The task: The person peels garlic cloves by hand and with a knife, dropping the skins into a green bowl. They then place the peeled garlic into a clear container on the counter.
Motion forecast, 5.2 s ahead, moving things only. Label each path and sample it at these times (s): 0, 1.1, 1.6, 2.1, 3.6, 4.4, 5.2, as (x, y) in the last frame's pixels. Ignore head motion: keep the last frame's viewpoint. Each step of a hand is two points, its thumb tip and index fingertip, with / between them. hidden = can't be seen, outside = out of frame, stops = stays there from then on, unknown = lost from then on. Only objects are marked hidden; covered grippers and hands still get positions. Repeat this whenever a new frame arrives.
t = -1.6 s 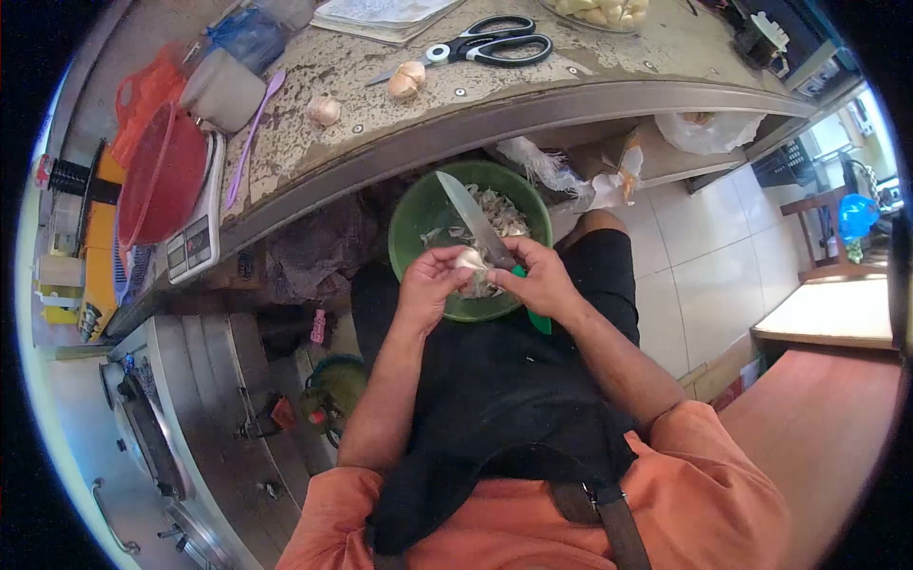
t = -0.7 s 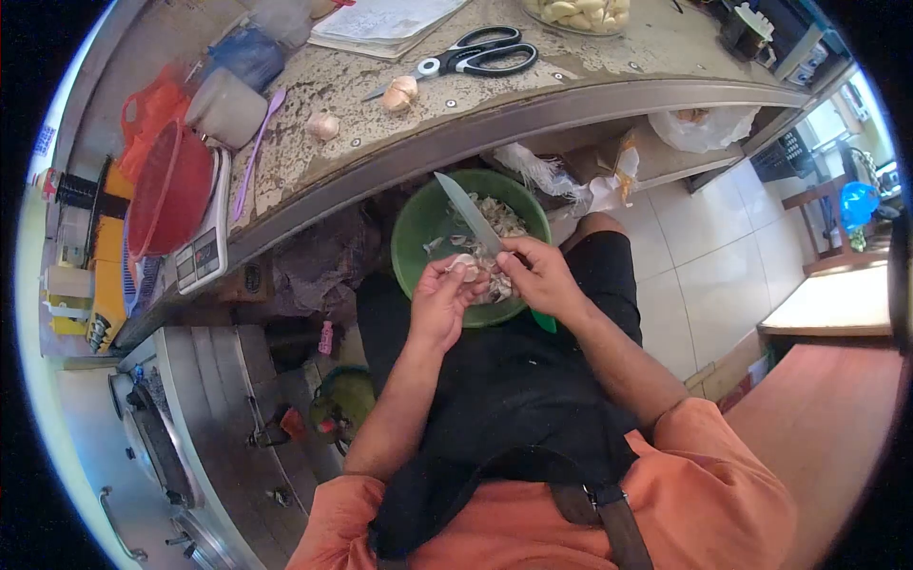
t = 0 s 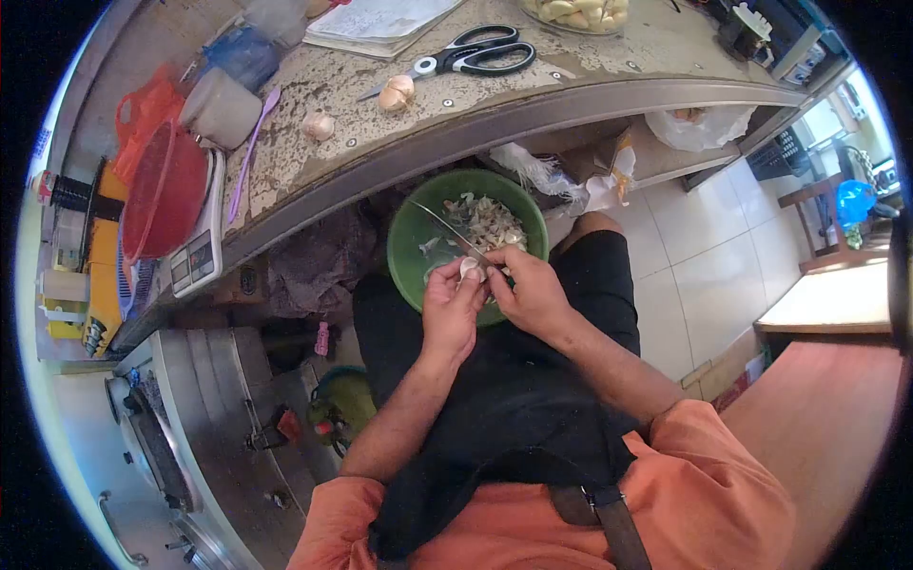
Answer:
green-handled knife: (476, 252) (484, 255) (497, 245) (499, 256) (505, 245) (505, 246) (479, 253)
garlic clove: (472, 266) (486, 282) (486, 270) (485, 271) (447, 275) (457, 271) (470, 267)
left hand: (471, 272)/(467, 261) (486, 291)/(478, 272) (482, 280)/(473, 260) (481, 281)/(478, 261) (448, 277)/(441, 246) (453, 274)/(451, 265) (474, 273)/(469, 260)
right hand: (494, 273)/(490, 259) (500, 269)/(499, 259) (503, 256)/(504, 253) (499, 254)/(497, 252) (507, 270)/(513, 249) (499, 266)/(497, 254) (489, 262)/(488, 254)

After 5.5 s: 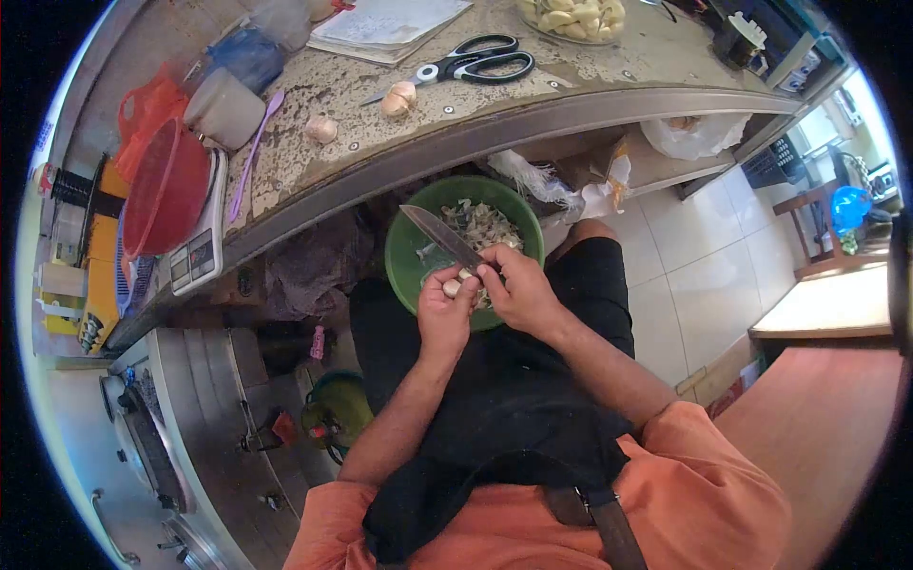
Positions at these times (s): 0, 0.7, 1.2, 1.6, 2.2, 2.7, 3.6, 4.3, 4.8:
green-handled knife: (472, 261) (476, 250) (487, 247) (485, 248) (485, 257) (487, 258) (523, 265) (549, 271) (502, 234)
garlic clove: (466, 275) (466, 273) (472, 274) (467, 272) (473, 276) (474, 271) (494, 210) (485, 228) (488, 260)
garlic clove: (451, 288) (449, 287) (452, 287) (447, 285) (450, 287) (452, 282) (467, 224) (459, 242) (458, 274)
left hand: (472, 279)/(462, 269) (471, 283)/(459, 268) (468, 282)/(467, 262) (462, 276)/(457, 263) (465, 278)/(463, 264) (465, 276)/(466, 261) (481, 225)/(484, 185) (474, 240)/(475, 209) (482, 273)/(476, 244)
right hand: (484, 268)/(484, 260) (491, 265)/(490, 254) (493, 256)/(493, 253) (492, 260)/(491, 256) (489, 264)/(486, 259) (490, 259)/(486, 258) (513, 273)/(521, 250) (551, 278)/(544, 279) (516, 255)/(510, 237)

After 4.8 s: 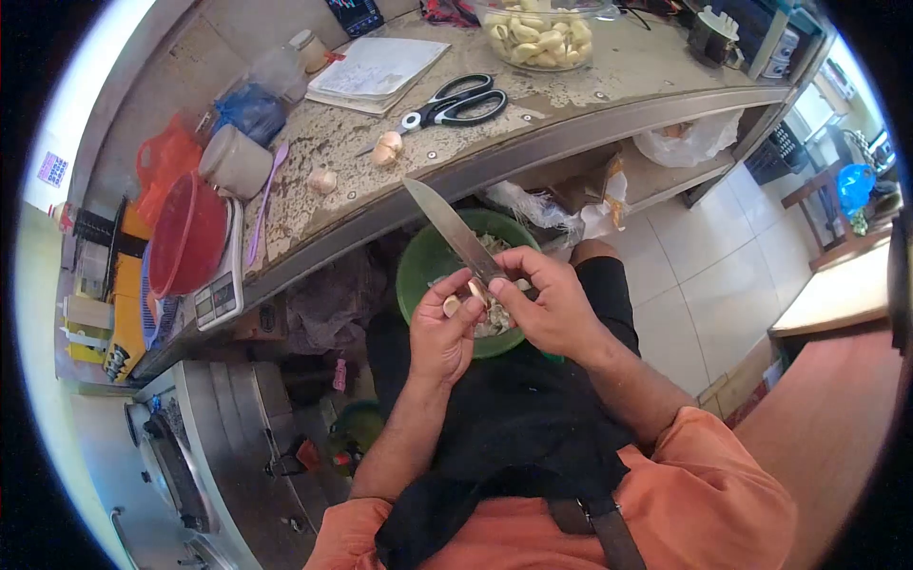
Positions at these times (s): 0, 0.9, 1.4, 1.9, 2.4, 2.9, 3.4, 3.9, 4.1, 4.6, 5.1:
green-handled knife: (485, 266) (459, 270) (466, 272) (451, 272) (474, 251) (475, 257) (523, 272) (518, 294) stops
garlic clove: (478, 291) (462, 289) (461, 289) (455, 287) (460, 280) (468, 282) (445, 273) outside hidden hidden hidden
garlic clove: (451, 305) (443, 324) (441, 320) (438, 316) (437, 312) (443, 303) hidden hidden hidden (476, 310) (469, 323)
left hand: (473, 302)/(466, 277) (469, 303)/(458, 289) (464, 301)/(456, 289) (459, 301)/(453, 291) (460, 294)/(446, 272) (462, 291)/(459, 264) (438, 283)/(441, 258) outside outside (476, 304)/(488, 280) (466, 316)/(475, 310)
right hand: (499, 284)/(493, 268) (479, 288)/(475, 271) (480, 290)/(476, 274) (471, 290)/(469, 275) (479, 269)/(478, 262) (482, 271)/(478, 263) (530, 288)/(528, 275) (505, 300)/(513, 277) (511, 302)/(522, 276) (514, 300)/(523, 273) (511, 296)/(513, 277)

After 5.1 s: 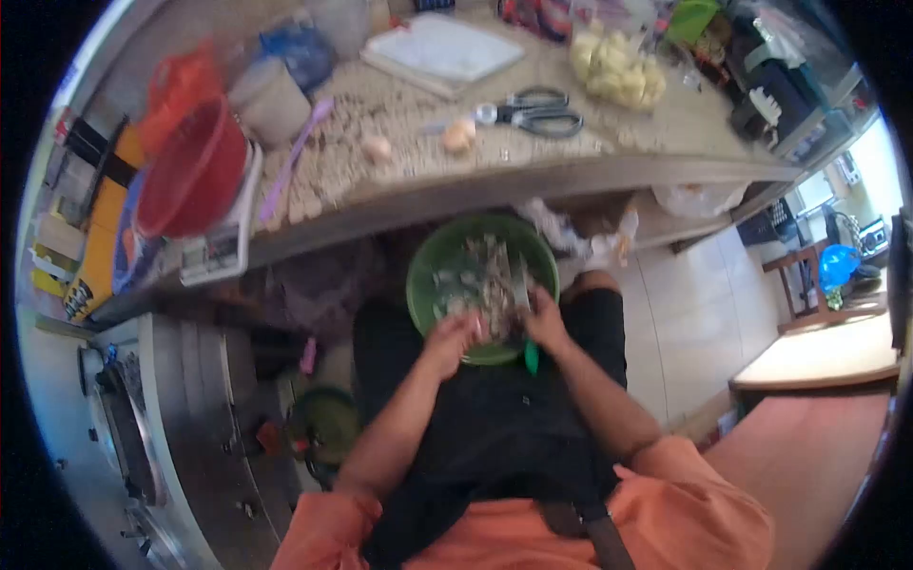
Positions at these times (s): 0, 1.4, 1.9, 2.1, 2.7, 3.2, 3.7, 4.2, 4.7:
green-handled knife: (524, 306) (490, 303) (502, 303) (504, 298) (497, 302) (500, 301) (497, 299) (501, 302) (508, 302)
garlic clove: (472, 326) (478, 317) (484, 314) (483, 312) (486, 315) (486, 313) (485, 311) (486, 318) (478, 319)
left hand: (471, 319)/(479, 314) (469, 321)/(473, 308) (475, 320)/(473, 306) (478, 321)/(473, 306) (483, 320)/(474, 311) (480, 318)/(475, 303) (479, 317)/(473, 299) (478, 323)/(476, 299) (480, 321)/(461, 290)
right hand: (518, 307)/(522, 289) (492, 310)/(493, 305) (501, 307)/(499, 303) (505, 305)/(502, 300) (502, 313)/(504, 306) (501, 311)/(500, 304) (500, 310)/(500, 305) (500, 311)/(497, 308) (508, 312)/(505, 305)

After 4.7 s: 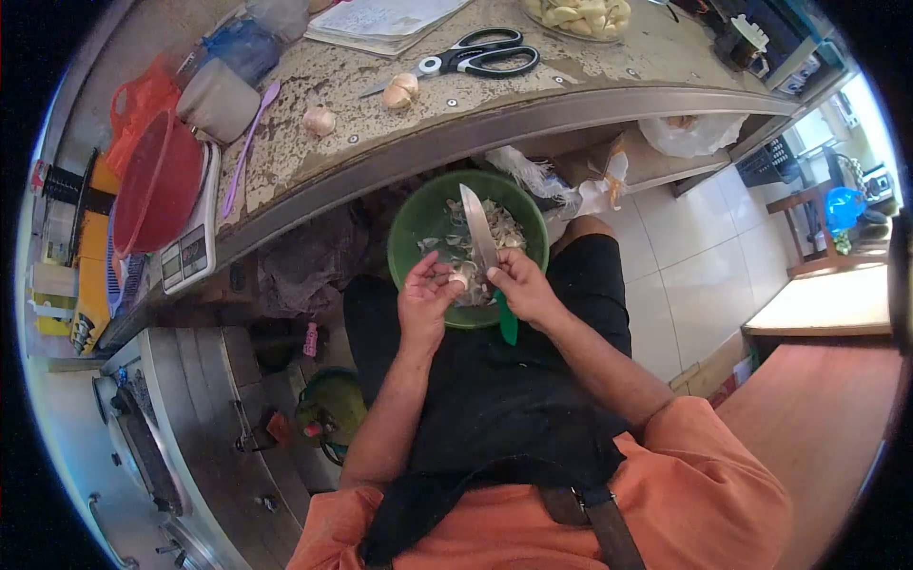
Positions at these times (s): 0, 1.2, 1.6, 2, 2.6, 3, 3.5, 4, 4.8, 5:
garlic clove: (458, 282) (462, 279) (459, 281) (439, 271) hidden hidden hidden hidden hidden hidden
left hand: (459, 284)/(437, 254) (459, 285)/(438, 255) (445, 279)/(438, 255) (431, 265)/(428, 242) outside unknown
right hand: (489, 271)/(486, 264) (483, 267)/(482, 255) (484, 262)/(482, 252) (505, 253)/(505, 246) (494, 265)/(502, 254) (486, 268)/(492, 253) (493, 267)/(497, 255) stops

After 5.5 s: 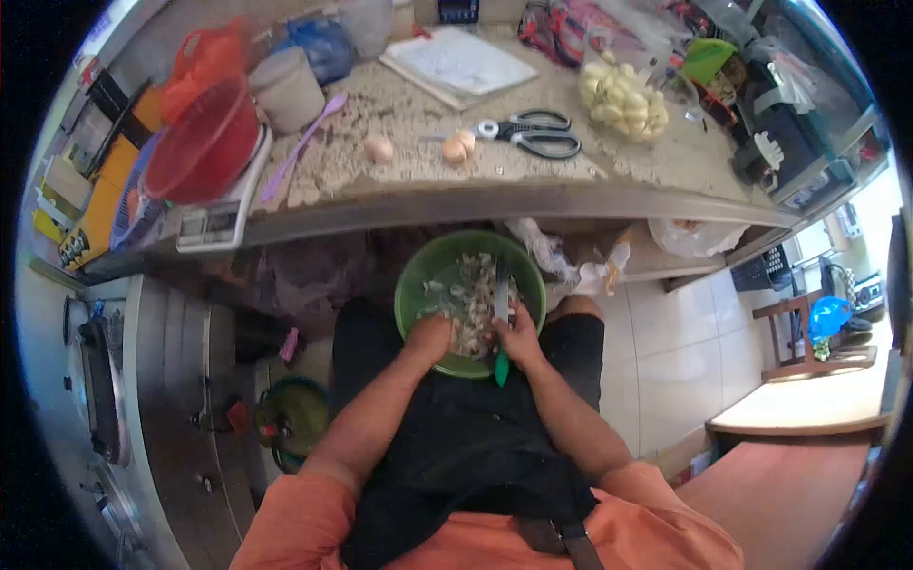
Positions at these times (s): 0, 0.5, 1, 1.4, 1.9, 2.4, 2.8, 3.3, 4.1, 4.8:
green-handled knife: (502, 318) (388, 338) (392, 484) (487, 320) (498, 329) (498, 330) (502, 326) (488, 311) (495, 303) (495, 298)
garlic clove: hidden hidden hidden hidden hidden hidden hidden (455, 317) (473, 313) (469, 317)
left hand: (445, 336)/(447, 331) (450, 334)/(448, 328) (453, 335)/(454, 328) (450, 346)/(453, 340) (451, 349)/(453, 340) (447, 341)/(451, 333) (439, 332)/(444, 322) (457, 320)/(456, 303) (472, 315)/(469, 312) (472, 318)/(471, 313)
right hand: (495, 320)/(502, 304) (437, 372)/(395, 331) (342, 518)/(314, 484) (491, 334)/(484, 321) (500, 328)/(495, 321) (497, 331)/(492, 322) (503, 326)/(500, 319) (473, 324)/(480, 314) (482, 318)/(481, 311) (487, 309)/(489, 295)

